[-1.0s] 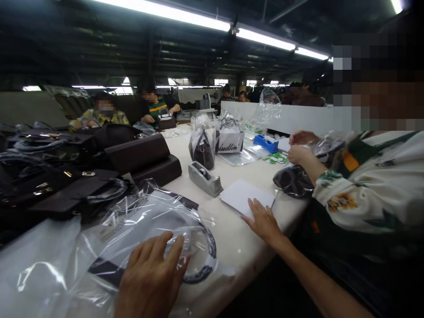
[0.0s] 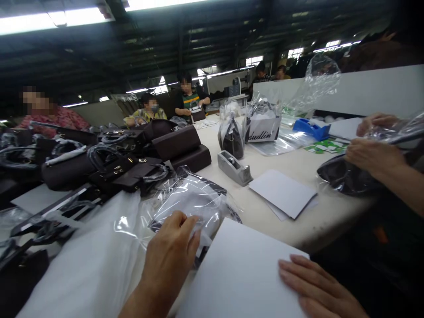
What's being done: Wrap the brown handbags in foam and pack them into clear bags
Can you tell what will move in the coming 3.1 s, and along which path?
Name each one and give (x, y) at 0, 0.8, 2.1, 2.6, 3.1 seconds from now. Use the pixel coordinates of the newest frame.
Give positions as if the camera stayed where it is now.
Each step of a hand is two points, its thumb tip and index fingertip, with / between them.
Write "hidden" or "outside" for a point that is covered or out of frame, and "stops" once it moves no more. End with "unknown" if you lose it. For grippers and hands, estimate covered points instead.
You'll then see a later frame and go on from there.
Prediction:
brown handbag in clear plastic bag: (189, 210) (191, 217) stops
white cardboard insert: (245, 274) (190, 207) (187, 214) stops
white cardboard insert with brown back: (282, 192) (282, 192) (290, 256) (314, 263) (335, 271)
left hand: (196, 229)/(199, 221) (217, 250)/(223, 247) (236, 245)/(264, 252) unknown
right hand: (293, 296)/(281, 297) (216, 210)/(209, 205) (348, 275)/(324, 259) unknown

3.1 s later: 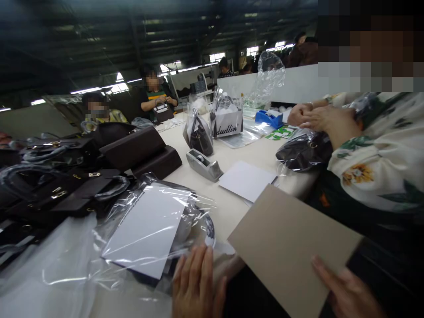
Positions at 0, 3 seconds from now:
left hand: (214, 268)/(211, 245) (201, 278)/(204, 263)
right hand: (307, 263)/(293, 259) (203, 226)/(202, 230)

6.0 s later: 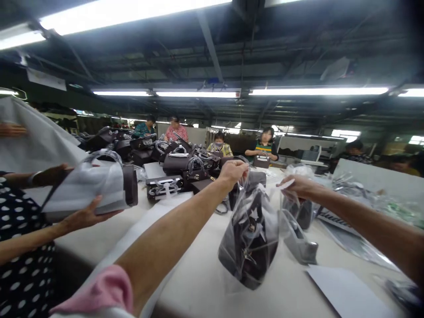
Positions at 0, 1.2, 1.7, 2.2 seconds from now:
brown handbag in clear plastic bag: (249, 234) (258, 249) (255, 249) (265, 239)
left hand: (250, 166)/(249, 173) (272, 189)/(266, 197) unknown

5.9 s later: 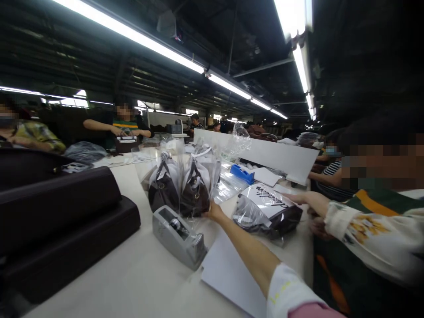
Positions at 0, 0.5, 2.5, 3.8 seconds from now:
brown handbag in clear plastic bag: (197, 190) (196, 199) stops
right hand: (204, 207)/(206, 204) (221, 240)/(220, 232) unknown

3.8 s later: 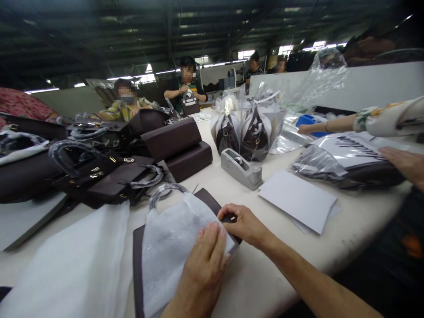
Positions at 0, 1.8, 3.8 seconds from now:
cardboard sheet with brown back: (298, 200) (298, 200) (299, 189)
left hand: (220, 252)/(224, 233) (220, 263)/(228, 245) (222, 273)/(228, 256)

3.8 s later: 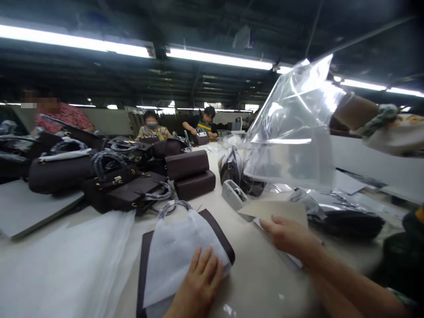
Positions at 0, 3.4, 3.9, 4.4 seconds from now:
brown handbag with white foam wrap: (182, 256) hidden hidden (196, 216)
cardboard sheet with brown back: (278, 215) (301, 252) stops

